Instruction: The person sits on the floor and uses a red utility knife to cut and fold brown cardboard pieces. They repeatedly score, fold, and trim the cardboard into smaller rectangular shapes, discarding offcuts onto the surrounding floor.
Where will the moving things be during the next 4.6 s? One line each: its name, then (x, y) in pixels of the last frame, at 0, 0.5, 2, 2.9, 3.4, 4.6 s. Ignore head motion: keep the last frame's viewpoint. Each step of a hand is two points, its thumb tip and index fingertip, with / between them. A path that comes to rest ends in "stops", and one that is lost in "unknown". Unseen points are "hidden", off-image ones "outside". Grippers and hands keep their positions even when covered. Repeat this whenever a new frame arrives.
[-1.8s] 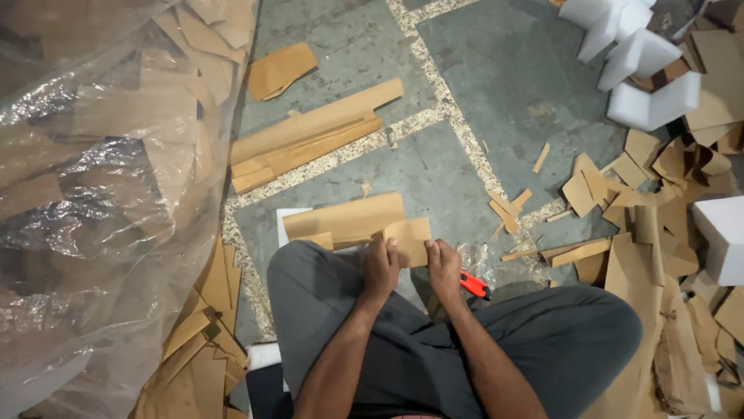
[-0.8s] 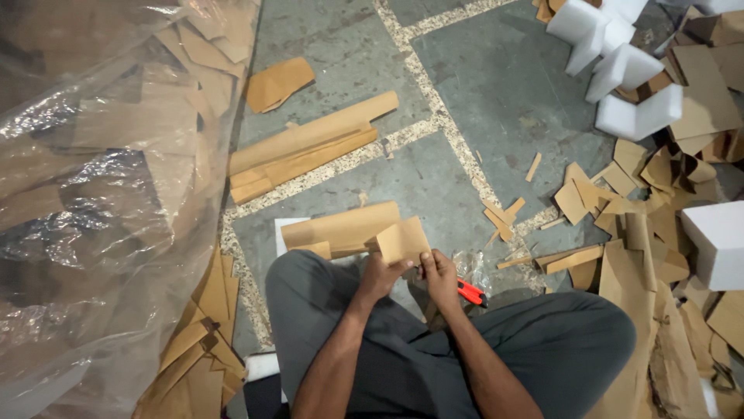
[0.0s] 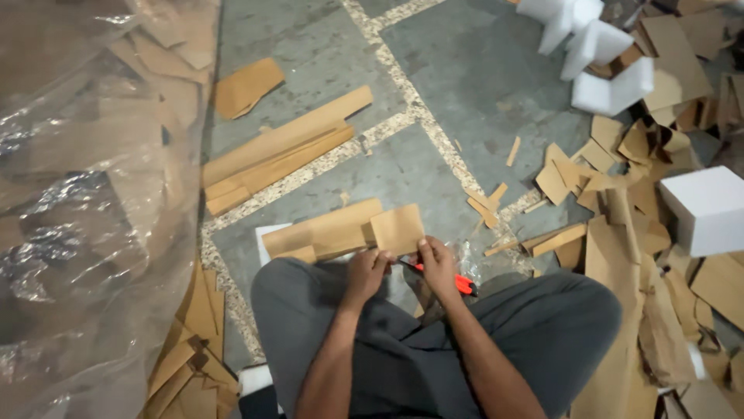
small square cardboard piece: (398, 229) (420, 233) hidden hidden hidden hidden
curled brown cardboard sheet: (322, 232) (322, 232) (328, 237) (365, 244) (373, 256) (361, 237)
left hand: (387, 252)/(391, 261) (349, 245)/(358, 259) (355, 257)/(358, 251) (366, 269)/(364, 232) (355, 248)/(350, 240) (371, 270)/(364, 225)
right hand: (423, 242)/(414, 242) (439, 236)/(432, 236) (388, 226)/(387, 232) (402, 231)/(399, 210) (398, 235)/(395, 223) (389, 250)/(395, 222)

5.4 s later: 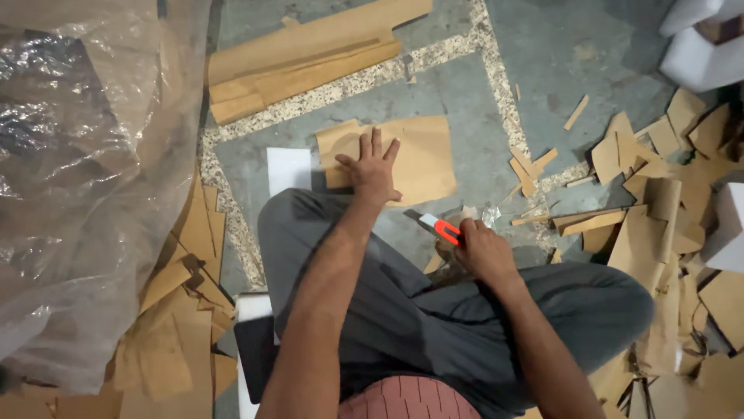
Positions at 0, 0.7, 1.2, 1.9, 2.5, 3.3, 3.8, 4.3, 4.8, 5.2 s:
red utility knife: (449, 232) (404, 145) (396, 148) (397, 167) (440, 189) (438, 155) (414, 141) (460, 148) (447, 151) (421, 159)
curled brown cardboard sheet: (393, 161) (393, 161) (393, 161) (393, 161) (389, 145) (402, 153) (399, 151) (416, 157) (413, 161) (403, 160)
left hand: (399, 202)/(396, 141) (399, 199)/(396, 141) (398, 199)/(396, 140) (397, 196)/(395, 135) (401, 174)/(385, 128) (398, 211)/(394, 177) (415, 207)/(412, 175) (412, 201)/(416, 151) (409, 191)/(411, 134) (410, 182)/(411, 134)
right hand: (458, 241)/(466, 232) (415, 188)/(420, 151) (415, 191)/(417, 153) (422, 209)/(421, 173) (437, 205)/(438, 196) (427, 166)/(425, 155) (409, 158)/(403, 148) (453, 173)/(453, 162) (441, 183)/(453, 159) (414, 190)/(422, 169)

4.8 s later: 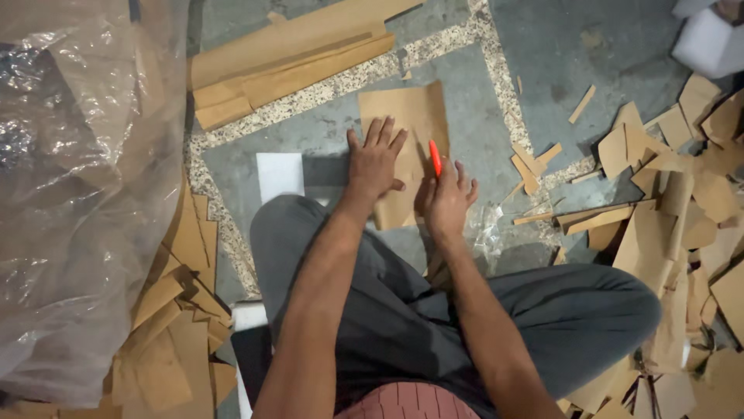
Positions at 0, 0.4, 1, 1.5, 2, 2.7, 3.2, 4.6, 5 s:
red utility knife: (436, 159) (410, 170) (440, 171) (424, 165) (425, 163) (426, 161) (427, 171) (457, 202) (444, 200)
left hand: (401, 187)/(403, 129) (403, 178)/(403, 129) (402, 187)/(406, 131) (404, 190)/(405, 130) (405, 189)/(406, 130) (403, 190)/(404, 130) (403, 186)/(404, 129) (396, 171)/(408, 118) (396, 192)/(382, 140)
right hand: (434, 180)/(446, 156) (407, 187)/(415, 166) (435, 187)/(446, 165) (420, 195)/(426, 162) (418, 195)/(425, 163) (418, 191)/(424, 157) (420, 204)/(425, 168) (446, 225)/(465, 194) (423, 169)/(450, 147)

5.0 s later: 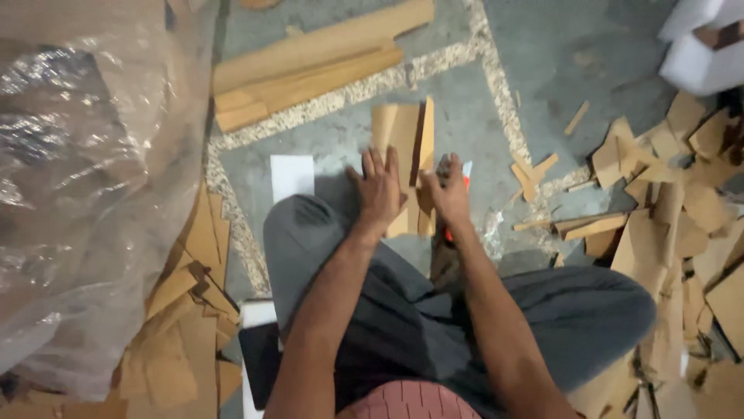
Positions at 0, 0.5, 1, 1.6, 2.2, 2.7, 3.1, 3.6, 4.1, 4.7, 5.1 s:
red utility knife: (458, 204) (458, 204) (458, 204) (458, 204) (458, 204) (458, 204) (458, 204) (446, 188) (434, 185) (427, 169) (395, 150)
curled brown cardboard sheet: (402, 169) (448, 180) (456, 221) (395, 250) (377, 238) (393, 217) (388, 207) (365, 175) (380, 177) (388, 209) (364, 196)
L-shaped cardboard piece with rolled edge: hidden hidden hidden (451, 201) (431, 180) (449, 174) (492, 160) (498, 166) stops
left hand: (404, 198)/(391, 150) (425, 200)/(421, 180) (438, 231)/(437, 210) (397, 219)/(384, 224) (383, 221)/(377, 202) (401, 208)/(390, 193) (381, 192)/(377, 188) (356, 175)/(353, 165) (377, 190)/(378, 188) (349, 191)/(348, 177) (379, 208)/(386, 193)
right hand: (429, 176)/(454, 157) (475, 168)/(470, 176) (519, 168)/(508, 161) (467, 173)/(473, 163) (451, 150)/(453, 150) (471, 155)/(464, 155) (526, 153)/(513, 144) (435, 214)/(459, 190) (421, 190)/(419, 195) (417, 187)/(425, 179) (390, 168)/(396, 159)

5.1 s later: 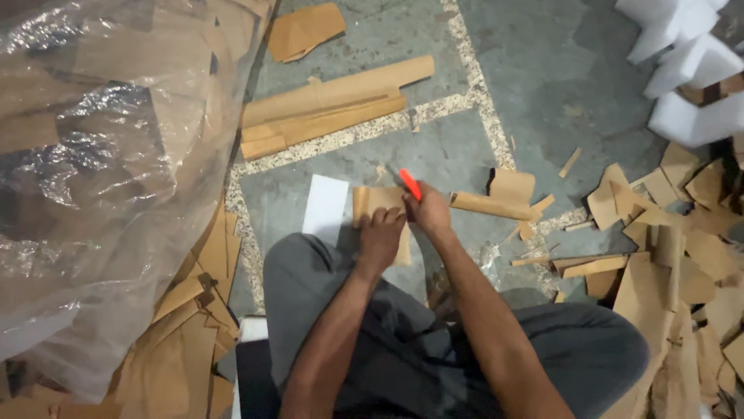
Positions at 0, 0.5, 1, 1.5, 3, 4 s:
red utility knife: (412, 186) (442, 241) (426, 227) (444, 235) (597, 270) (579, 269)
curled brown cardboard sheet: (382, 219) (388, 219) (389, 215) (390, 213) (487, 226) (471, 225)
left hand: (396, 230)/(403, 216) (402, 239)/(397, 192) (401, 240)/(400, 189) (407, 220)/(398, 173) (445, 229)/(441, 175) (432, 229)/(411, 166)
right hand: (407, 195)/(412, 189) (437, 259)/(447, 235) (425, 248)/(433, 218) (436, 250)/(434, 239) (562, 257)/(570, 249) (546, 256)/(560, 249)

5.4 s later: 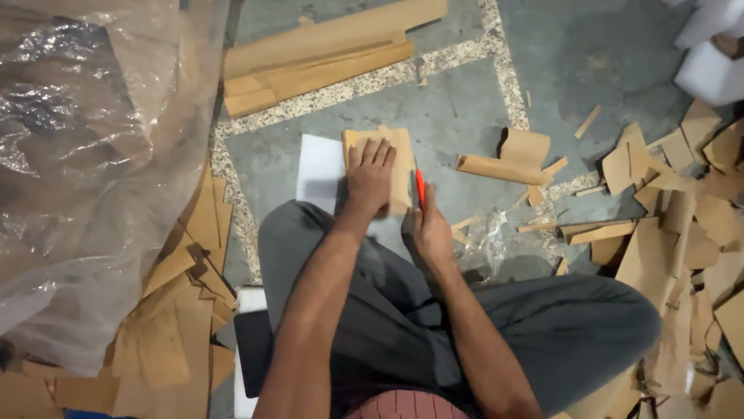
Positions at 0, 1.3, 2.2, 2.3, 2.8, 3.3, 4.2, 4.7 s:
red utility knife: (421, 190) (404, 160) (409, 199) (410, 203) (413, 219) (430, 244) (445, 239) (445, 239)
curled brown cardboard sheet: (381, 170) (384, 168) (384, 168) (384, 168) (384, 168) (383, 177) (424, 224) (415, 183)
left hand: (390, 167)/(393, 145) (390, 168)/(397, 142) (391, 167)/(398, 140) (391, 166)/(398, 139) (390, 164)/(398, 138) (392, 179)/(395, 137) (399, 210)/(405, 195) (386, 197)/(387, 188)
right hand: (416, 210)/(431, 181) (409, 193)/(411, 164) (415, 233)/(417, 202) (416, 238)/(418, 205) (418, 259)/(421, 222) (426, 268)/(441, 238) (454, 187)/(451, 181) (449, 207)/(463, 183)

